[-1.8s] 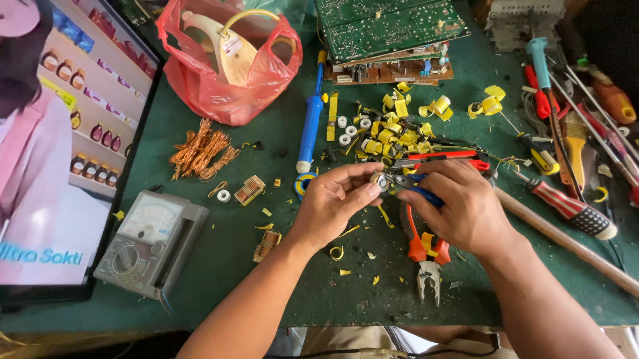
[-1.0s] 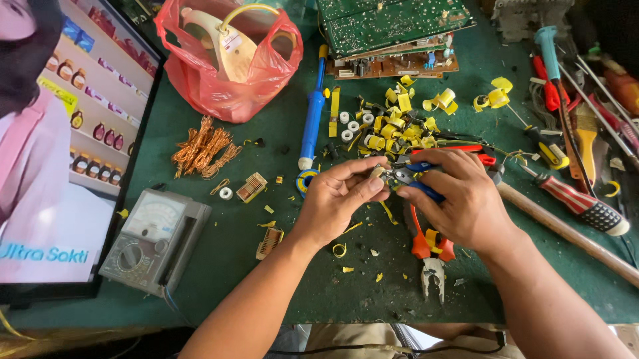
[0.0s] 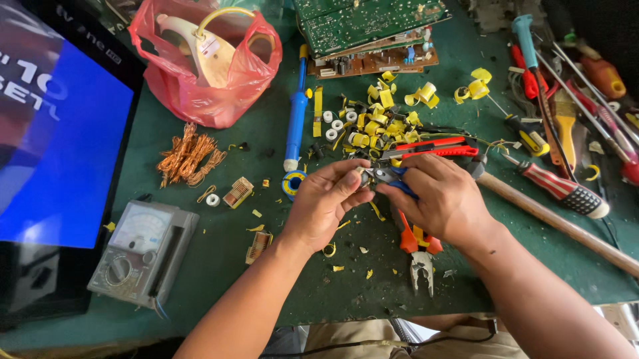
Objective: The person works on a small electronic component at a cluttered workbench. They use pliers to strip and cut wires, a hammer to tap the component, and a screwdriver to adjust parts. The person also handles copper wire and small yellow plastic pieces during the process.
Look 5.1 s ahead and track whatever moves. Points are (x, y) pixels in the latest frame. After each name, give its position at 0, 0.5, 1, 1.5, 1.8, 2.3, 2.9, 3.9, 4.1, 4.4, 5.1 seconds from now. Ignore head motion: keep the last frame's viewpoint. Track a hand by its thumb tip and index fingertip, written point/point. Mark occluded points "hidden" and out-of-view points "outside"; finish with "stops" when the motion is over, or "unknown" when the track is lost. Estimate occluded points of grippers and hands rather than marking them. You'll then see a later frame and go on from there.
left hand: (359, 178)/(365, 161) (363, 179)/(368, 157) (368, 191)/(367, 167) (359, 179)/(364, 156) (356, 176)/(362, 156) (367, 190)/(368, 165) (348, 169)/(360, 151) (370, 182)/(366, 164) stops

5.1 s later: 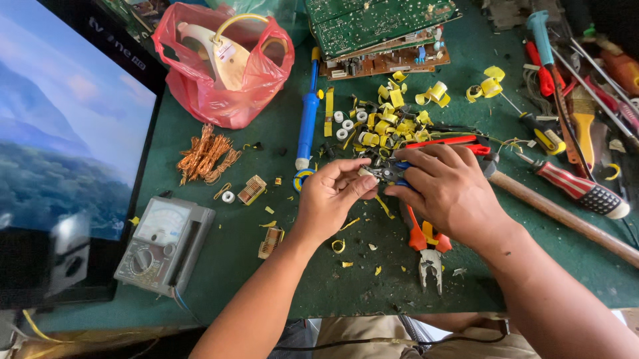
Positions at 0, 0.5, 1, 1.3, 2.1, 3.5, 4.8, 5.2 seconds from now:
left hand: (373, 182)/(370, 163) (369, 185)/(365, 165) (370, 178)/(373, 159) (370, 180)/(372, 160) (374, 182)/(369, 162) (368, 179)/(361, 154) stops
right hand: (390, 190)/(409, 183) (383, 191)/(401, 185) (391, 189)/(410, 180) (391, 191)/(409, 180) (387, 188)/(403, 180) (391, 182)/(403, 178) (390, 184)/(397, 173) (392, 185)/(399, 173)

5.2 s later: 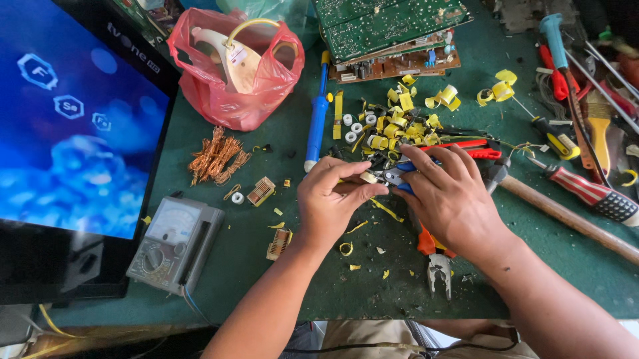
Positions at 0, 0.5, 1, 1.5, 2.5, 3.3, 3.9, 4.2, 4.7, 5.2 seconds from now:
small round white-wrapped coil component: (368, 177) (370, 177) (369, 174) (373, 179) (370, 162) (370, 171) (395, 178) (394, 177) (393, 176) (372, 165)
blue-handled flush cutters: (399, 177) (402, 189) (399, 177) (399, 183) (405, 172) (431, 173) (426, 170) (431, 160) (437, 156) (481, 132)
left hand: (383, 184)/(367, 160) (378, 182)/(369, 161) (375, 176)/(363, 161) (376, 179)/(371, 172) (367, 172)/(365, 152) (384, 186)/(360, 170) (396, 188)/(385, 170) (386, 180)/(388, 165) (388, 179)/(391, 165) (370, 168)/(375, 154)
right hand: (400, 188)/(407, 176) (398, 196)/(408, 202) (395, 189)/(401, 180) (398, 192)/(409, 192) (401, 183)/(408, 173) (397, 187)/(401, 169) (409, 175)/(415, 171) (413, 169)/(416, 171) (420, 165)/(423, 163) (469, 131)/(463, 129)

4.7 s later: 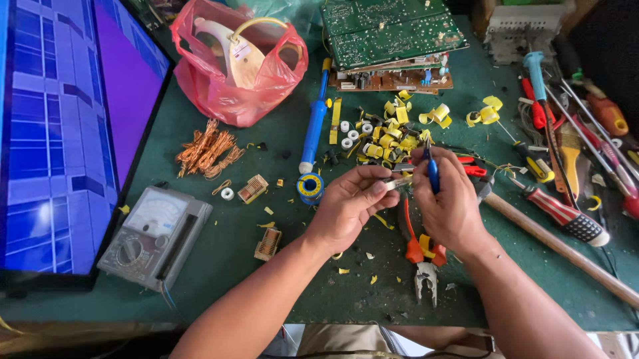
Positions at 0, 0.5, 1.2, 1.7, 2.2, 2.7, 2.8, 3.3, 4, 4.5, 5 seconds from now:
small round white-wrapped coil component: (388, 184) (370, 172) hidden hidden (372, 171) (371, 180) (370, 174) (373, 176) (374, 176) (374, 176) (366, 174)
blue-handled flush cutters: (432, 170) (474, 151) (444, 176) (427, 191) (409, 180) (404, 186) (405, 186) (409, 181) stops
left hand: (385, 186)/(388, 173) (369, 174)/(375, 161) unknown
right hand: (416, 176)/(418, 174) (463, 149)/(457, 146) unknown

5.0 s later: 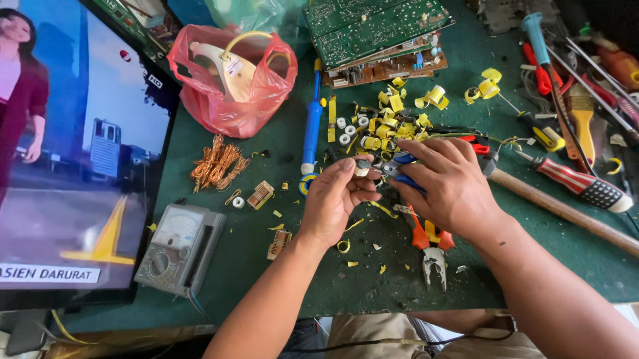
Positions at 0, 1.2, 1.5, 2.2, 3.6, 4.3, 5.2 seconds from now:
left hand: (351, 164)/(370, 157) (356, 168)/(375, 164) (353, 164)/(374, 158) (355, 165)/(376, 161) (364, 174)/(381, 166) (359, 169)/(376, 160) (359, 169)/(380, 163)

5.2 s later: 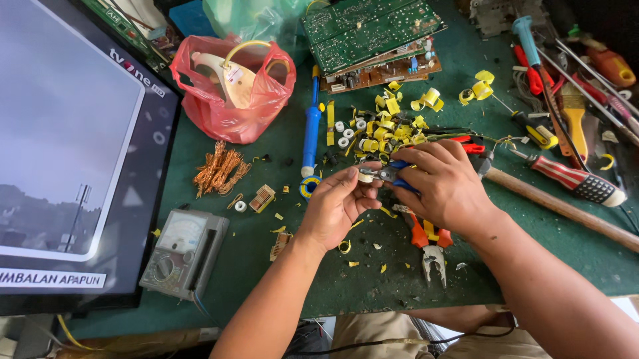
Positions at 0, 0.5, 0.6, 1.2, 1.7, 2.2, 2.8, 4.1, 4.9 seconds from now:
small round white-wrapped coil component: (365, 176) (368, 177) (368, 178) (367, 176) (365, 168) (356, 170) (347, 167) (405, 248) (417, 250)
blue-handled flush cutters: (398, 176) (396, 175) (395, 180) (397, 175) (415, 168) (372, 196) stops
orange-handled combination pliers: (431, 238) (431, 238) (431, 238) (431, 238) (431, 238) (431, 238) (419, 218) (430, 201) (430, 201)
red utility knife: (457, 144) (457, 144) (457, 144) (457, 144) (457, 144) (457, 144) (457, 144) (471, 257) (456, 274)
left hand: (357, 170)/(377, 164) (361, 173)/(379, 166) (364, 175)/(381, 168) (359, 173)/(378, 163) (362, 179)/(362, 156) (360, 179)/(357, 163) (350, 177)/(343, 161) (408, 252)/(404, 239) (414, 251)/(416, 242)
right hand: (390, 186)/(403, 179) (389, 184)/(405, 181) (392, 187)/(401, 186) (389, 183)/(402, 178) (405, 178)/(416, 173) (519, 137)/(521, 140) (420, 233)/(418, 213) (471, 279)/(476, 238) (461, 289)/(454, 265)

